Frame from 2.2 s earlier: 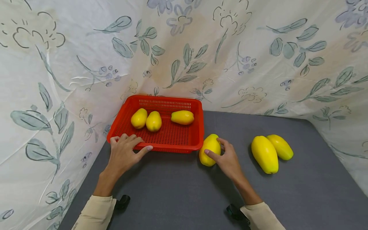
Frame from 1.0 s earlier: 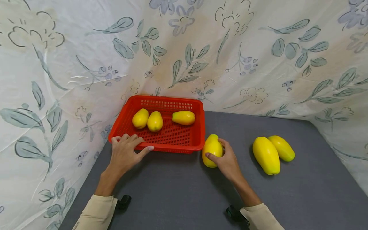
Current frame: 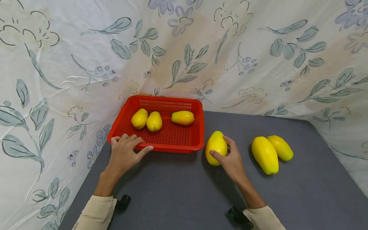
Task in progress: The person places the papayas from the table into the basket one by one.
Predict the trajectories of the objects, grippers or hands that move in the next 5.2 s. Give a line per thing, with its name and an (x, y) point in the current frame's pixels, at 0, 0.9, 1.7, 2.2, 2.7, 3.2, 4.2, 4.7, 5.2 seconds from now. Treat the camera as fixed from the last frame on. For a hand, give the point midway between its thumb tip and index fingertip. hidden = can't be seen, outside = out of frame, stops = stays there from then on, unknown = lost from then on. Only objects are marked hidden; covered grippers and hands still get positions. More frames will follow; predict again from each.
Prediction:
plump yellow papaya: (216, 148) (218, 142) (216, 138) (210, 136) (205, 134) (184, 131) (140, 131) stops
right hand: (219, 143) (222, 138) (220, 134) (215, 133) (209, 130) (207, 129) (218, 135) (227, 135) (234, 135)

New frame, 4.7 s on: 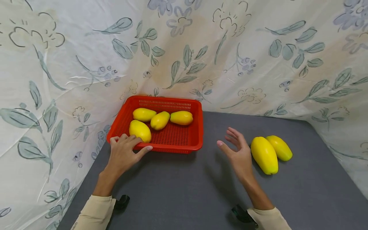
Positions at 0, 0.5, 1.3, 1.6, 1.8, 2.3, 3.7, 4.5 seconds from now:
right hand: (226, 135) (233, 135) (257, 136) (265, 136) (268, 137) (272, 141) (271, 149) (266, 148)

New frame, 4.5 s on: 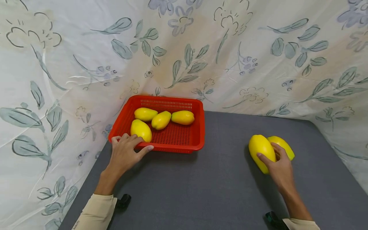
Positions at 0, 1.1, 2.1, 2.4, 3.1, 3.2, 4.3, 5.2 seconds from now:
large long yellow papaya: (262, 154) (248, 147) (232, 142) (228, 141) (216, 137) (213, 137) (183, 134) (174, 136)
right hand: (268, 148) (254, 140) (238, 136) (233, 135) (222, 131) (219, 131) (210, 127) (214, 131)

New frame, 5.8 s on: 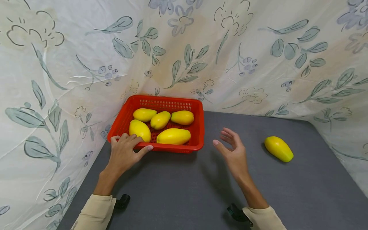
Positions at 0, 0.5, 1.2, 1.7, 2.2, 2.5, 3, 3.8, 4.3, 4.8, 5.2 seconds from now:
right hand: (221, 135) (231, 137) (244, 139) (256, 138) (267, 138) (274, 138) (285, 139) (285, 143) (282, 144) stops

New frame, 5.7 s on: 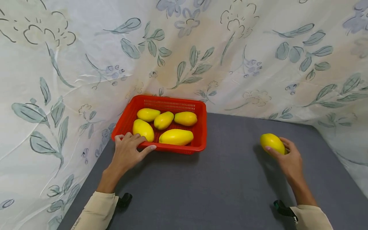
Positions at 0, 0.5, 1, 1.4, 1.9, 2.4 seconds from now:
greenish-yellow papaya: (273, 145) (262, 139) (247, 136) (233, 133) (220, 131) (208, 132)
right hand: (277, 142) (265, 137) (250, 134) (235, 130) (221, 129) (209, 130)

